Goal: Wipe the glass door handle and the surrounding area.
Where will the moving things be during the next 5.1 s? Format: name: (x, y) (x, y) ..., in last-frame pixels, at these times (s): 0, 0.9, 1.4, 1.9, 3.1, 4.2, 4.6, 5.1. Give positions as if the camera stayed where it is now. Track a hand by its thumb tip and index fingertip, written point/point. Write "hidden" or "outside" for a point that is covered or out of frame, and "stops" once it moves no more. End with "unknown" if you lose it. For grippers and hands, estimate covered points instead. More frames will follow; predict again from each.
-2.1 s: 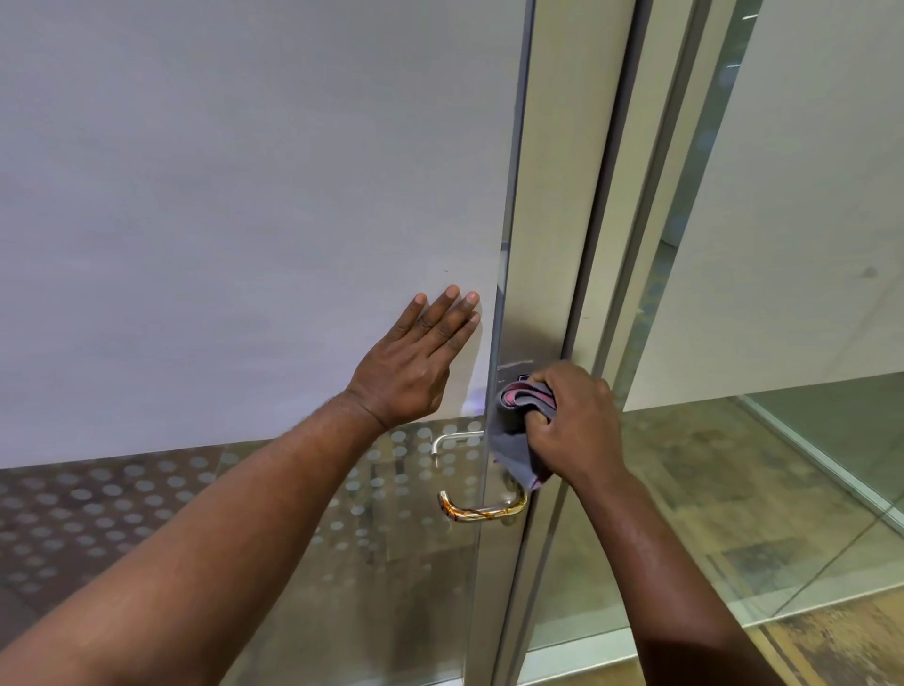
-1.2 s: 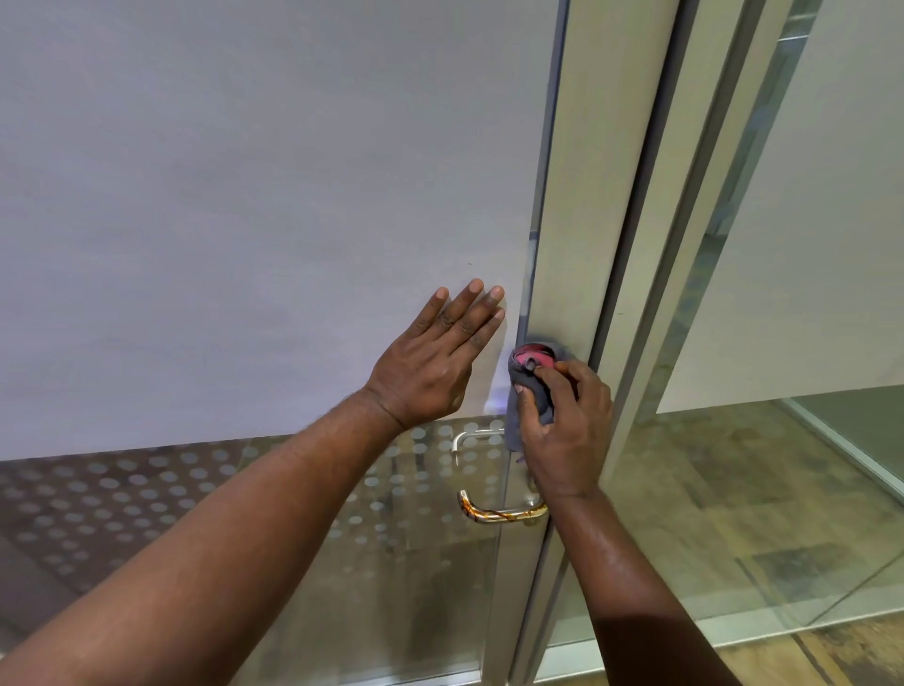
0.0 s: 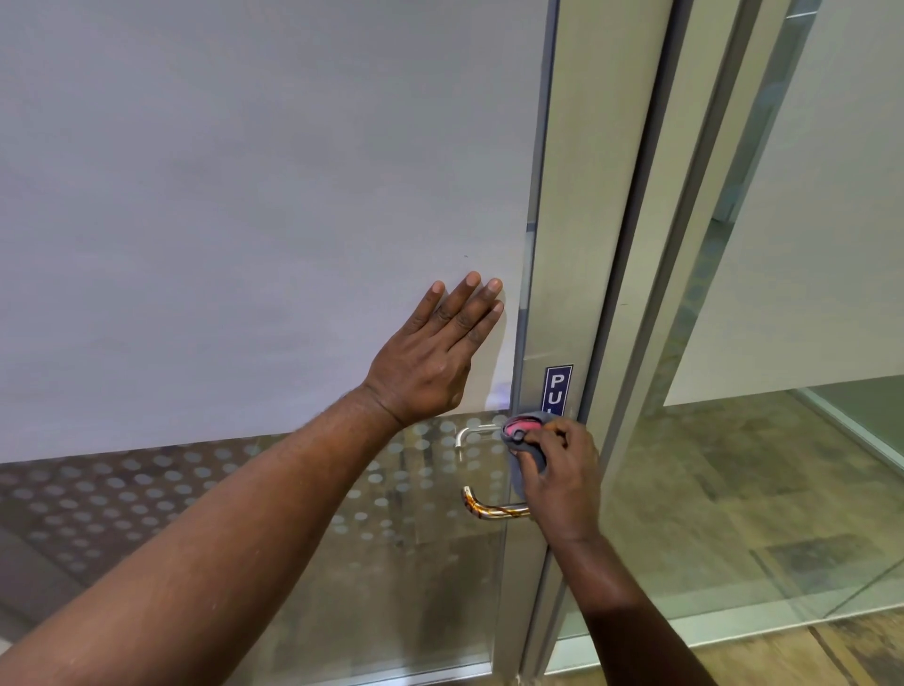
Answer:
gray and pink cleaning cloth: (525, 447) (543, 388) (525, 447) (547, 416) (579, 526) (594, 498) (550, 446) (549, 455)
left hand: (457, 336)/(490, 290) (455, 335)/(490, 291) (456, 336)/(490, 291) (456, 335)/(490, 290) (582, 499)/(553, 457) (450, 414)/(474, 362) (447, 402)/(477, 358) (445, 400)/(478, 360)
right hand: (522, 456)/(532, 434) (545, 384)/(560, 363) (529, 464)/(526, 444) (554, 407)/(563, 386) (617, 490)/(571, 483) (594, 504)/(609, 476) (538, 475)/(553, 441) (529, 476)/(526, 473)

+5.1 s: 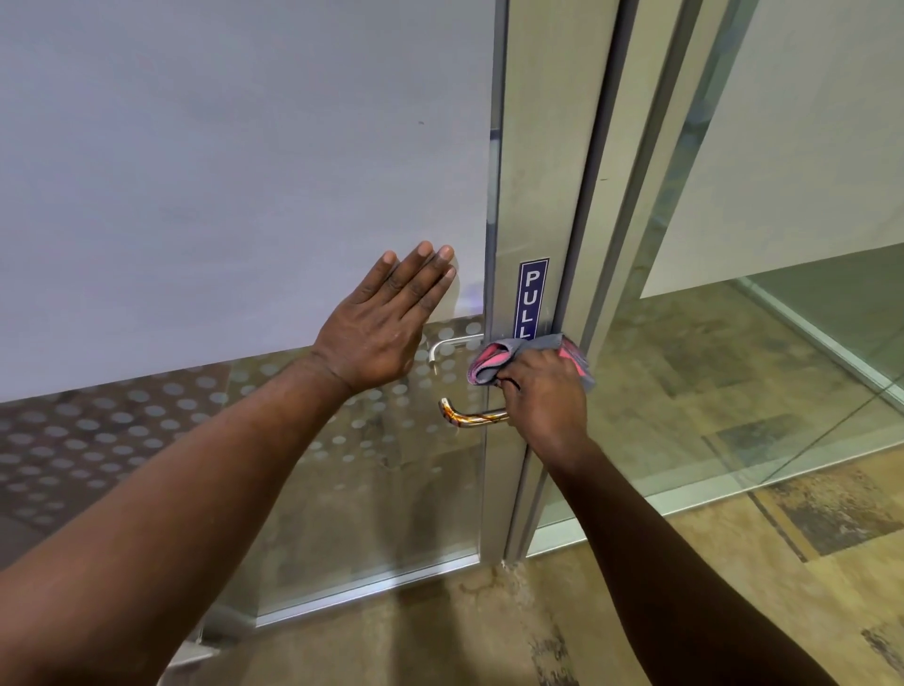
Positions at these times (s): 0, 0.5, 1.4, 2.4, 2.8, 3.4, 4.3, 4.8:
gray and pink cleaning cloth: (525, 358) (535, 356) (536, 341) (524, 307) (537, 243) (533, 340) (531, 408) (478, 398)
right hand: (506, 380)/(502, 378) (531, 365)/(537, 370) (526, 355)/(531, 347) (509, 324)/(512, 313) (525, 256)/(536, 241) (528, 358)/(531, 345) (544, 435)/(535, 386) (458, 437)/(456, 403)

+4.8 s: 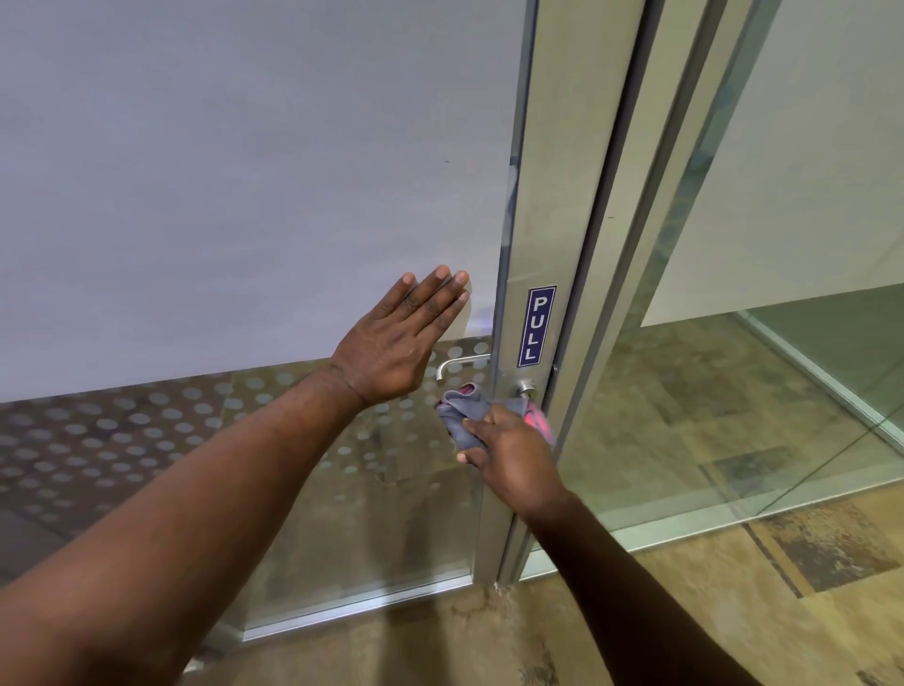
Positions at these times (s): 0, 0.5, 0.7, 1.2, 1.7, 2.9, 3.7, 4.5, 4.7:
gray and pink cleaning cloth: (483, 416) (444, 417) (435, 435) (527, 409) (534, 414) (613, 458) (546, 446) (483, 441) (471, 438)
left hand: (417, 324)/(459, 282) (427, 347)/(456, 286) (427, 346)/(456, 287) (490, 371)/(500, 388) (521, 371)/(517, 397) (598, 424)/(579, 427) (495, 386)/(486, 367) (417, 274)/(437, 235) (414, 269)/(437, 225)
right hand: (462, 453)/(461, 420) (419, 447)/(417, 437) (425, 443)/(431, 423) (558, 380)/(533, 374) (535, 442)/(545, 386) (612, 348)/(610, 351) (566, 441)/(564, 432) (487, 456)/(487, 422) (473, 454)/(477, 425)

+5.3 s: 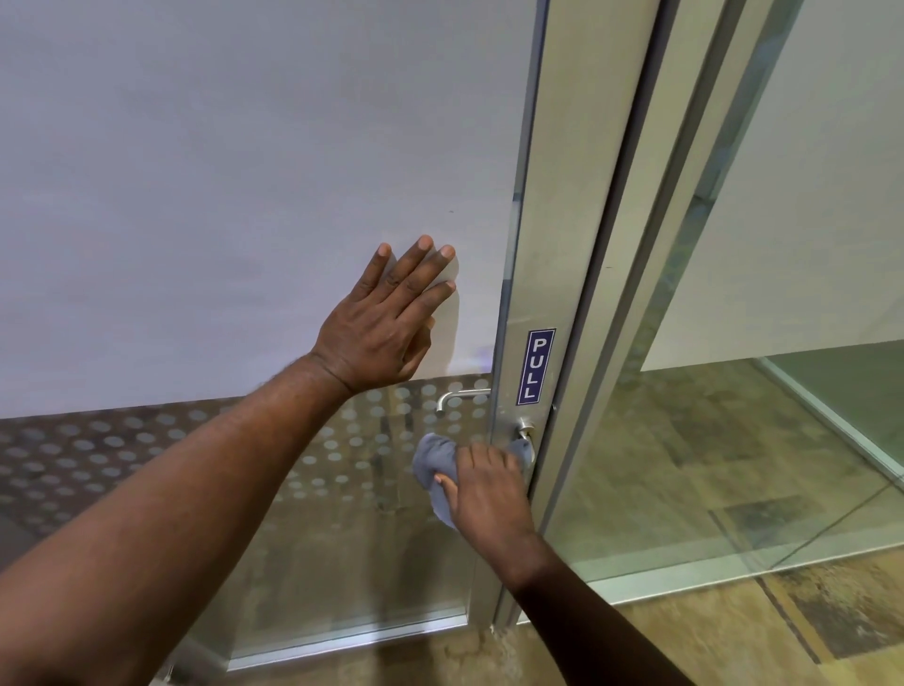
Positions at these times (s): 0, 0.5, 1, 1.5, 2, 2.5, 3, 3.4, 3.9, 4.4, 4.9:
gray and pink cleaning cloth: (452, 470) (510, 466) (520, 455) (519, 456) (507, 456) (505, 457) (450, 502) (467, 558) (511, 540) (553, 523) (509, 520)
left hand: (420, 310)/(441, 265) (422, 310)/(441, 263) (419, 309)/(440, 262) (423, 310)/(441, 263) (421, 309)/(441, 265) (422, 309)/(442, 265) (422, 317)/(443, 276) (479, 454)/(475, 415) (492, 491)/(487, 489) (549, 491)/(523, 489) (505, 495)/(510, 495)
right hand: (440, 478)/(460, 468) (528, 479)/(520, 446) (533, 453)/(525, 449) (531, 449)/(529, 454) (520, 439)/(534, 444) (515, 445)/(523, 451) (471, 487)/(453, 488) (492, 532)/(467, 530) (575, 490)/(522, 492) (564, 499)/(544, 484) (547, 490)/(507, 489)

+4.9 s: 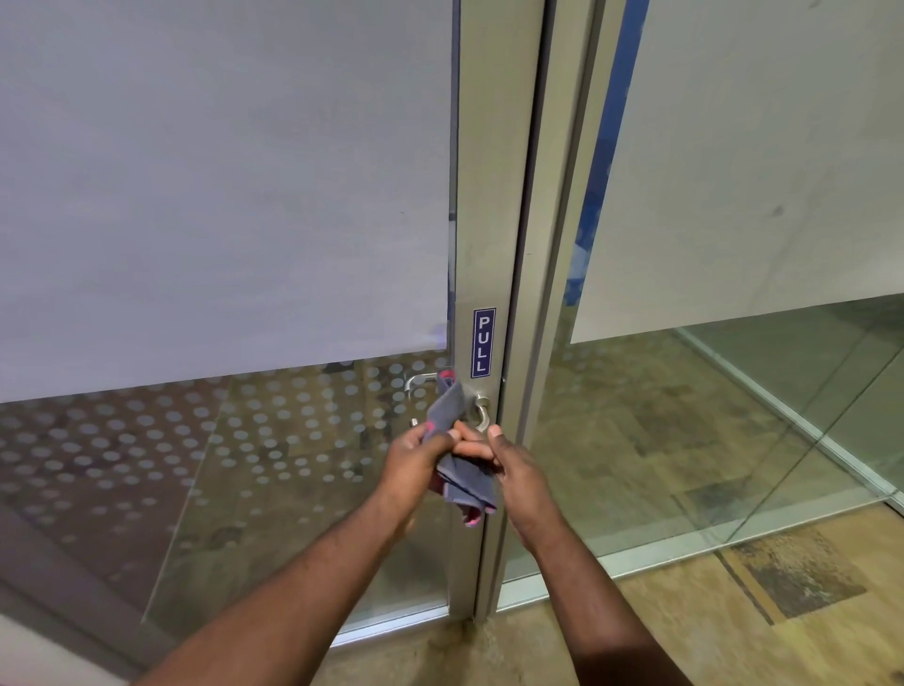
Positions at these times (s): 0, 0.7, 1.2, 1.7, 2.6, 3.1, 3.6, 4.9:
gray and pink cleaning cloth: (460, 455) (474, 460) (546, 397) (483, 392) (489, 412) (478, 436) (481, 399) (478, 348)
left hand: (456, 436)/(461, 437) (425, 419)/(431, 412) (417, 315)/(441, 278) (405, 304)/(431, 265) stops
right hand: (489, 429)/(458, 432) (502, 443)/(487, 434) (529, 407)/(546, 400) (456, 413)/(476, 392) (483, 410)/(482, 397) (497, 418)/(486, 403) (470, 416)/(474, 401) (445, 381)/(467, 344)

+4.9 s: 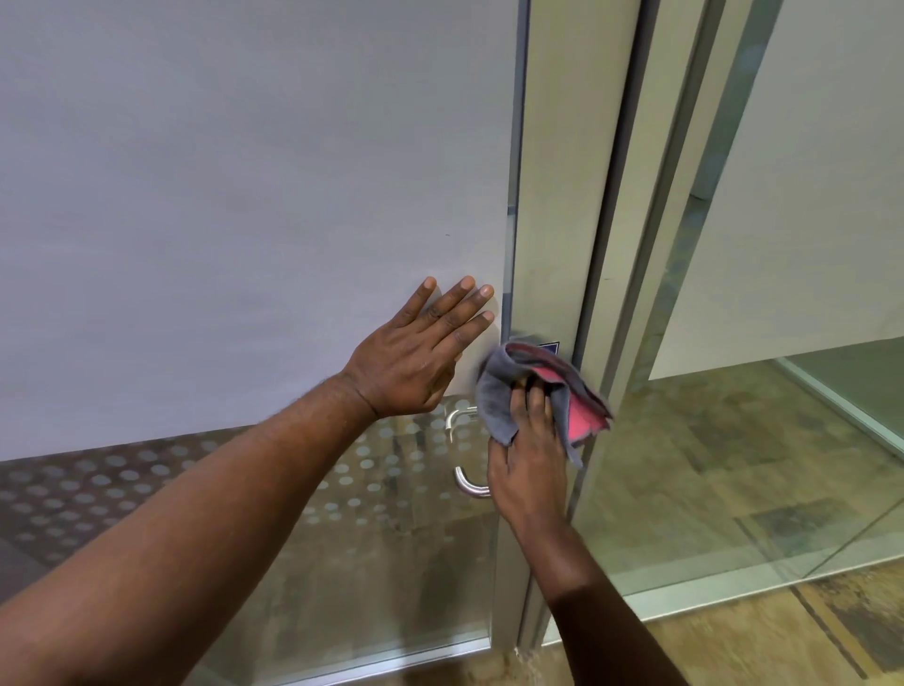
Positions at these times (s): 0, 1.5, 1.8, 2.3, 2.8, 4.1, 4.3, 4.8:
gray and pink cleaning cloth: (537, 389) (529, 444) (493, 474) (509, 486) (541, 462) (525, 516) (571, 531) (600, 601)
left hand: (448, 347)/(483, 298) (447, 347)/(483, 299) (445, 347)/(482, 300) (445, 347)/(483, 301) (447, 346)/(484, 300) (530, 471)/(535, 471) (551, 516)/(550, 478) (577, 553)/(469, 411)
right hand: (497, 430)/(522, 383) (510, 476)/(511, 447) (481, 516)/(480, 482) (492, 542)/(482, 504) (558, 476)/(544, 459) (572, 507)/(535, 469) (614, 484)/(575, 455) (642, 647)/(706, 453)

